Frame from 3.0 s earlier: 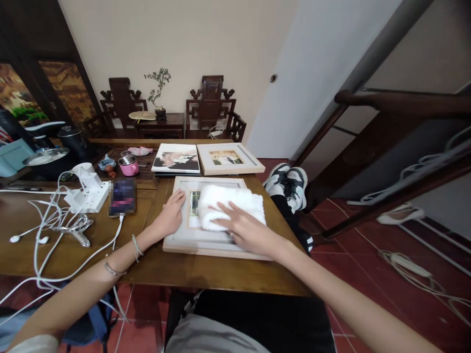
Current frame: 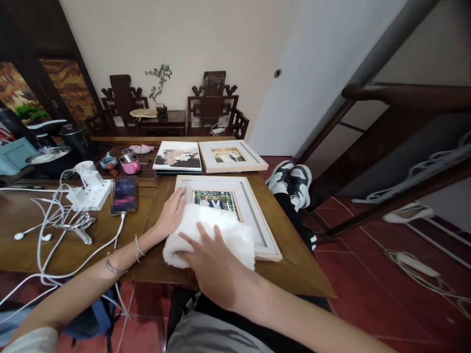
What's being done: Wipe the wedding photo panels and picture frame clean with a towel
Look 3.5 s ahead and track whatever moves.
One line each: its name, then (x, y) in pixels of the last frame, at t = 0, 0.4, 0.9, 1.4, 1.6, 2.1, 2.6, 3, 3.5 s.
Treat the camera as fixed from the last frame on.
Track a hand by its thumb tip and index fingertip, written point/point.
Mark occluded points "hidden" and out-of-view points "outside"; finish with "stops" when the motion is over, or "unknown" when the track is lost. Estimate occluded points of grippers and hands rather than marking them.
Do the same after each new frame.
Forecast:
white folded towel: (210, 238) (261, 240) (197, 179) (259, 183) (277, 217) (252, 182) (265, 207) (263, 206) (240, 227)
left hand: (185, 197)/(189, 189) (189, 206)/(192, 197) (184, 206)/(196, 200) (180, 208)/(195, 200) (180, 208)/(195, 199) (179, 206)/(193, 196) (191, 206)/(194, 193) (189, 205)/(191, 194) (185, 204)/(191, 193)
right hand: (203, 275)/(178, 256) (271, 274)/(226, 258) (201, 192)/(181, 191) (269, 202)/(240, 198) (288, 242)/(249, 234) (257, 200)/(234, 193) (276, 234)/(242, 223) (276, 233)/(243, 226) (247, 254)/(210, 246)

